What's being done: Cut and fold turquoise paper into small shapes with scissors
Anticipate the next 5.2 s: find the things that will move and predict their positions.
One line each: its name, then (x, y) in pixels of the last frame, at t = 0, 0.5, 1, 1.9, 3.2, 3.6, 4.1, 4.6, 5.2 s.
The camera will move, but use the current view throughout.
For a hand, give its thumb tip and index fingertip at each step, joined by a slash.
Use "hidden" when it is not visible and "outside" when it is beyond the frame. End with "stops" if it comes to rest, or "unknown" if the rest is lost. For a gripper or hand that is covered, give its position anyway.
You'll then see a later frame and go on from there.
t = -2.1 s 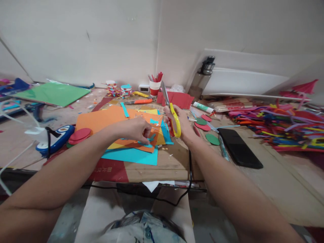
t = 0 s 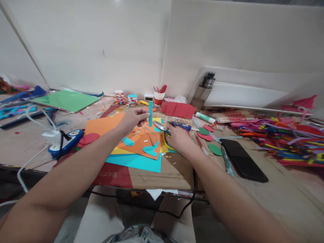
scissors with yellow and red handles: (165, 133) (166, 137) (166, 137) (166, 137) (165, 132) (169, 119) (163, 128) (162, 128) (160, 128)
turquoise paper strip: (151, 113) (162, 116) (163, 118) (167, 121) (145, 110) (139, 107) (137, 108) (138, 110) (139, 112)
left hand: (153, 115)/(148, 116) (162, 119)/(159, 117) (163, 122)/(161, 120) (165, 126)/(165, 124) (147, 109)/(145, 110) (140, 105)/(138, 107) (137, 107)/(138, 109) (139, 109)/(139, 111) (141, 113)/(139, 115)
right hand: (168, 136)/(167, 129) (162, 123)/(161, 124) (163, 121)/(164, 122) (164, 123)/(167, 122) (174, 137)/(169, 128) (166, 124)/(166, 118) (156, 132)/(162, 135) (155, 132)/(163, 136) (153, 134)/(162, 139)

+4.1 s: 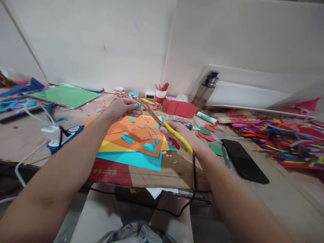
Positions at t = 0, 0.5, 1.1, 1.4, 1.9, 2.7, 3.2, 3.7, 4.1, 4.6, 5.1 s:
scissors with yellow and red handles: (165, 126) (164, 127) (162, 127) (161, 127) (161, 127) (171, 117) (172, 120) (175, 117) (174, 117) (171, 115) (168, 118)
turquoise paper strip: (139, 106) (140, 108) (141, 109) (140, 110) (141, 111) (161, 118) (163, 120) (160, 118) (162, 118) (159, 116) (149, 106)
left hand: (139, 105)/(139, 107) (140, 107)/(141, 109) (143, 111)/(140, 112) (142, 111)/(139, 112) (143, 111)/(141, 112) (162, 114)/(159, 118) (164, 119)/(165, 119) (163, 118)/(158, 121) (163, 117)/(159, 120) (161, 116)/(157, 118) (150, 105)/(147, 107)
right hand: (157, 131)/(163, 133) (157, 131)/(165, 135) (155, 133)/(163, 138) (154, 132)/(163, 138) (154, 129)/(161, 135) (160, 121)/(167, 114) (162, 124)/(164, 119) (163, 119)/(169, 115) (164, 121)/(169, 116) (161, 120)/(167, 115) (160, 121)/(163, 121)

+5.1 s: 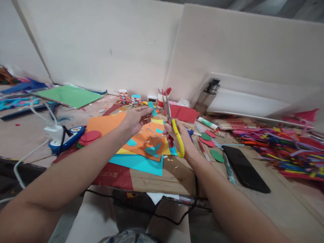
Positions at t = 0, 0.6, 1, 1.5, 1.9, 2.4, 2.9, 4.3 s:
scissors with yellow and red handles: (171, 122) (179, 123) (182, 122) (183, 124) (180, 124) (181, 125) (180, 123) (172, 124)
turquoise paper strip: (152, 109) (161, 118) (166, 124) (170, 125) (166, 128) (169, 126) (166, 126) (157, 113)
short turquoise paper piece: hidden hidden hidden (160, 124) (160, 121) (157, 124) (152, 136) (152, 136)
left hand: (153, 109)/(150, 110) (163, 119)/(159, 120) (166, 122)/(160, 126) (164, 120)/(158, 122) (165, 123)/(159, 121) (158, 128)/(155, 131) (166, 122)/(163, 127) (158, 111)/(154, 114)
right hand: (163, 125)/(166, 125) (165, 126)/(173, 118) (169, 125)/(175, 117) (171, 126)/(176, 116) (168, 128)/(172, 119) (171, 127)/(172, 120) (167, 128)/(171, 119) (164, 124)/(165, 124)

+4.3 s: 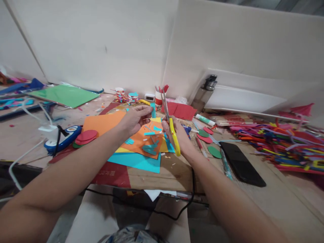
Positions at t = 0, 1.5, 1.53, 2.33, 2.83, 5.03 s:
scissors with yellow and red handles: (169, 122) (165, 127) (165, 127) (165, 125) (163, 126) (162, 127)
right hand: (160, 121)/(162, 122) (156, 129)/(162, 134) (156, 129)/(162, 134) (157, 125)/(160, 131) (156, 126)/(159, 132) (154, 128)/(160, 136)

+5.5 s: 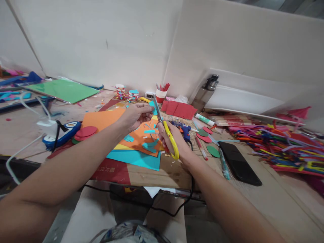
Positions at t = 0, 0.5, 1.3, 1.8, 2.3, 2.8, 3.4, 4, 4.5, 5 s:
scissors with yellow and red handles: (163, 125) (162, 124) (162, 125) (162, 125) (162, 126) (162, 126) (163, 126) (163, 125) (164, 125) (178, 115)
turquoise paper strip: (153, 107) (149, 104) (150, 103) (151, 105) (151, 105) (150, 106) (151, 108) (152, 109) (151, 109) (162, 121)
left hand: (155, 108)/(151, 110) (150, 103)/(147, 105) (151, 103)/(148, 105) (153, 106)/(150, 107) (153, 105)/(150, 107) (152, 105)/(148, 106) (154, 108)/(149, 109) (155, 110)/(150, 110) (155, 109)/(149, 110) (160, 123)/(159, 122)

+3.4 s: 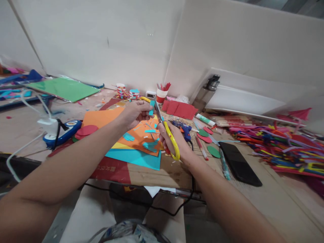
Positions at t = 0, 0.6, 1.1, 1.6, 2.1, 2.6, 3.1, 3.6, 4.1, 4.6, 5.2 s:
scissors with yellow and red handles: (164, 126) (164, 125) (165, 125) (179, 115) (180, 113) (166, 122) (164, 122) (164, 123) (172, 118) (181, 114) (172, 119)
turquoise paper strip: (152, 107) (153, 108) (153, 108) (163, 121) (163, 123) (153, 107) (154, 107) (154, 108) (155, 111) (161, 123) (157, 111)
left hand: (155, 108)/(150, 108) (156, 109)/(151, 110) (156, 109)/(150, 110) (161, 123)/(160, 122) (169, 123)/(164, 126) (158, 105)/(153, 108) (159, 106)/(154, 108) (159, 107)/(154, 109) (160, 108)/(155, 112) (167, 117)/(164, 125) (161, 110)/(156, 113)

